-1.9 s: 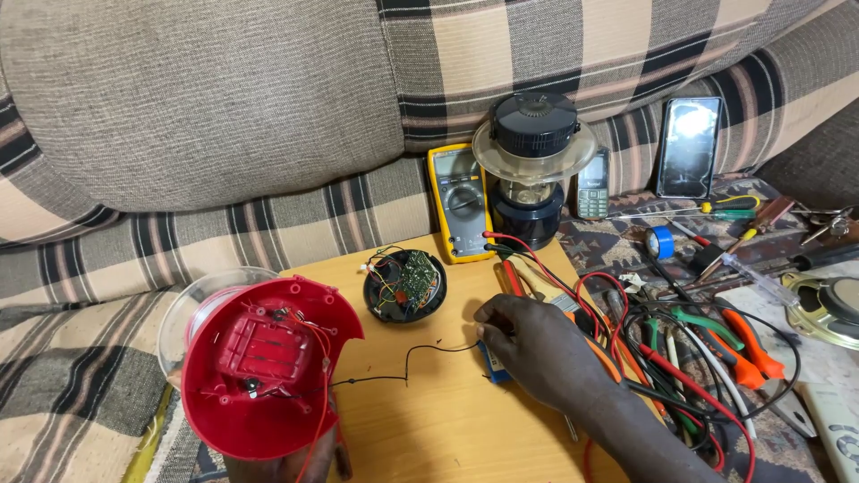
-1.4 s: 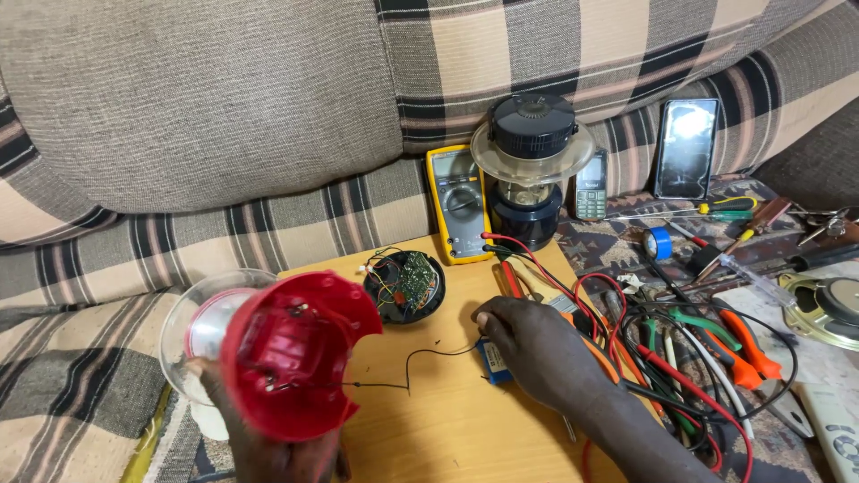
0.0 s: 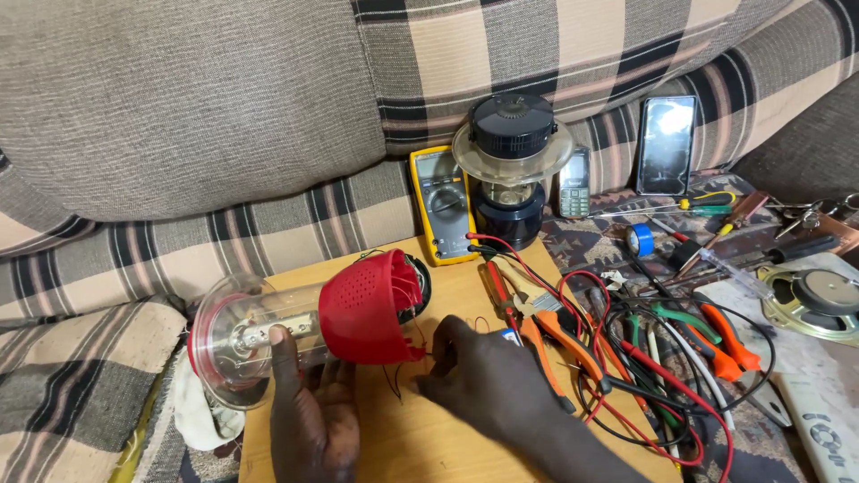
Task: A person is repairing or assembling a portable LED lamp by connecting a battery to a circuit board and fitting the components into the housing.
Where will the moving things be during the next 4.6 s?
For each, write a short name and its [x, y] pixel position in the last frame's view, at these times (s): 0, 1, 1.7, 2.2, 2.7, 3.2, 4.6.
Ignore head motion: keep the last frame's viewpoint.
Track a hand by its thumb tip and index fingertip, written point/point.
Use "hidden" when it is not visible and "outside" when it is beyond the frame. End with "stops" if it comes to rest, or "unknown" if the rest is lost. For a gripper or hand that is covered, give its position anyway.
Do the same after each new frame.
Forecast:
red LED lantern with clear cover: [309, 326] [299, 348] [283, 360] stops
left hand: [274, 329]/[286, 325] [279, 340]/[279, 374] [463, 344]/[446, 288] [450, 352]/[452, 332] [444, 334]/[448, 325] [437, 330]/[447, 324] [442, 324]/[446, 323]
right hand: [418, 383]/[439, 357] [471, 316]/[463, 314] [463, 318]/[456, 316] [461, 324]/[458, 323] [486, 291]/[466, 282] [464, 319]/[465, 318] [455, 320]/[453, 323]

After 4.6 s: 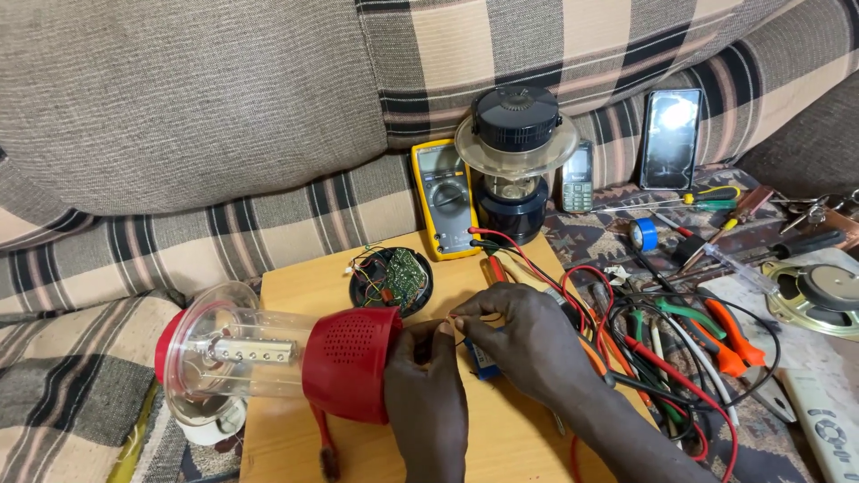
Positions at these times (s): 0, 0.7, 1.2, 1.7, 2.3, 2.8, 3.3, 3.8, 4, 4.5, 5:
right hand: [458, 316]/[455, 320] [459, 319]/[456, 325] [461, 321]/[455, 325] [461, 321]/[456, 325] [457, 322]/[452, 327] [457, 321]/[452, 329] [462, 313]/[452, 313] [485, 285]/[480, 294] [462, 315]/[468, 325] [456, 324]/[466, 338] [459, 329]/[465, 342]

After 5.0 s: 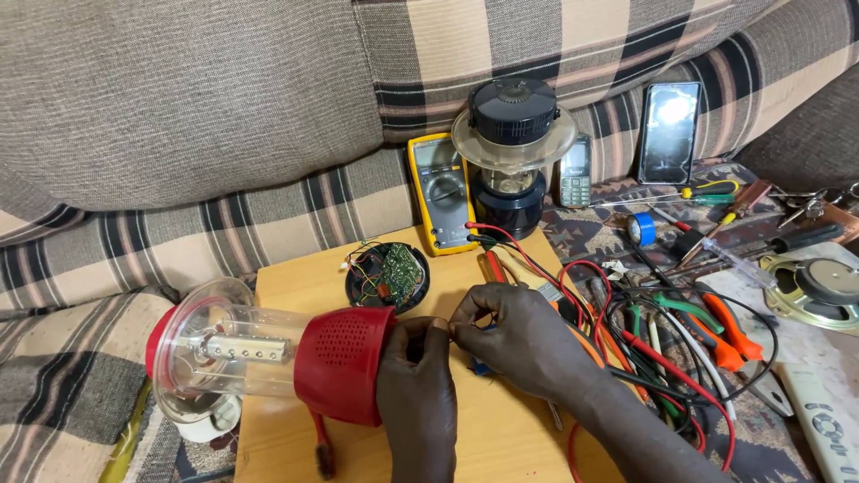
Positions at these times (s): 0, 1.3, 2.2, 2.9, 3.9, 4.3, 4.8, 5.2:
left hand: [439, 318]/[447, 316] [431, 329]/[430, 310] [428, 330]/[419, 309] [430, 331]/[415, 304] [433, 331]/[415, 303] [449, 327]/[453, 327] [206, 378]/[294, 320] [227, 369]/[310, 325]
right hand: [455, 325]/[462, 338] [460, 312]/[457, 322] [454, 318]/[457, 328] [455, 324]/[439, 320] [447, 322]/[445, 337] [458, 317]/[457, 328] [455, 321]/[459, 335] [455, 324]/[458, 336]

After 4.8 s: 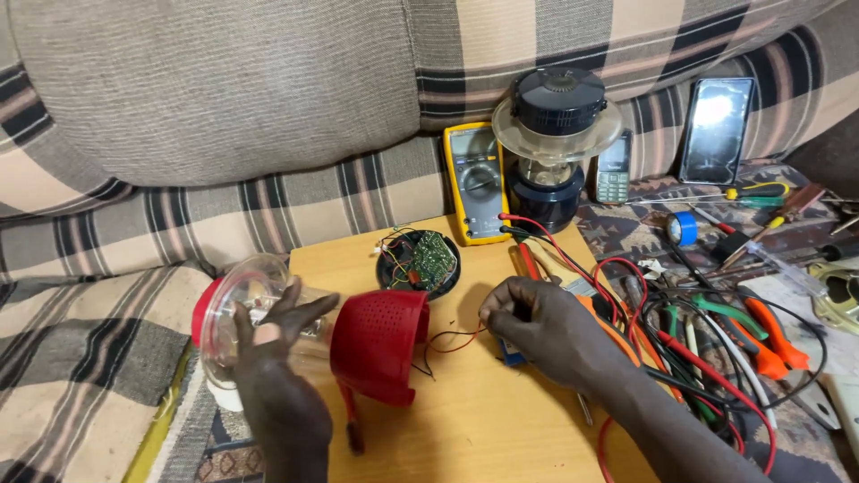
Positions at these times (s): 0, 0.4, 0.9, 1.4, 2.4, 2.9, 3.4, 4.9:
left hand: [253, 349]/[331, 300] [270, 342]/[346, 306] [271, 338]/[346, 307] [263, 338]/[327, 301] [468, 326]/[471, 316] [471, 326]/[476, 319] [480, 342]/[487, 348] [490, 343]/[455, 300]
right hand: [486, 312]/[490, 326] [487, 314]/[488, 326] [486, 317]/[486, 327] [485, 314]/[486, 327] [499, 289]/[495, 296] [514, 286]/[507, 260] [542, 262]/[541, 242] [474, 277]/[479, 283]

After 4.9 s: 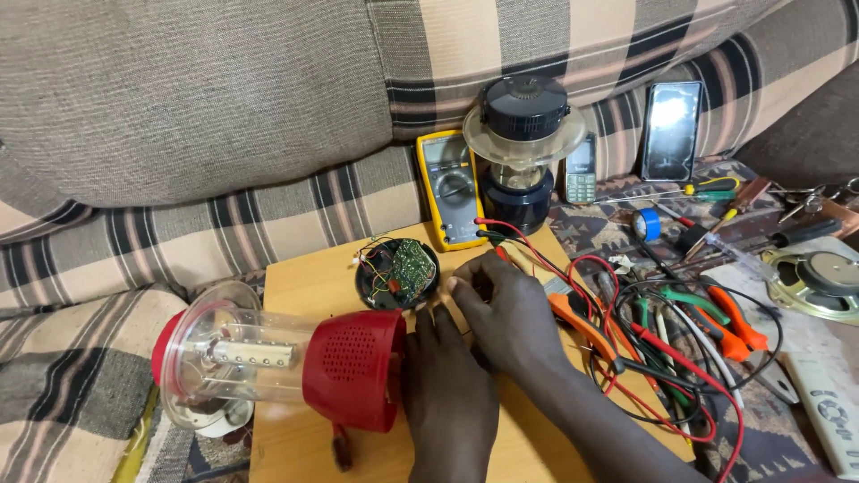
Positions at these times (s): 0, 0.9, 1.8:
green circuit board: [412, 270] [443, 279] [449, 289]
left hand: [474, 345]/[437, 305] [446, 326]/[438, 287] [452, 311]/[437, 275]
right hand: [455, 280]/[460, 286] [482, 282]/[490, 276] [486, 287]/[482, 295]

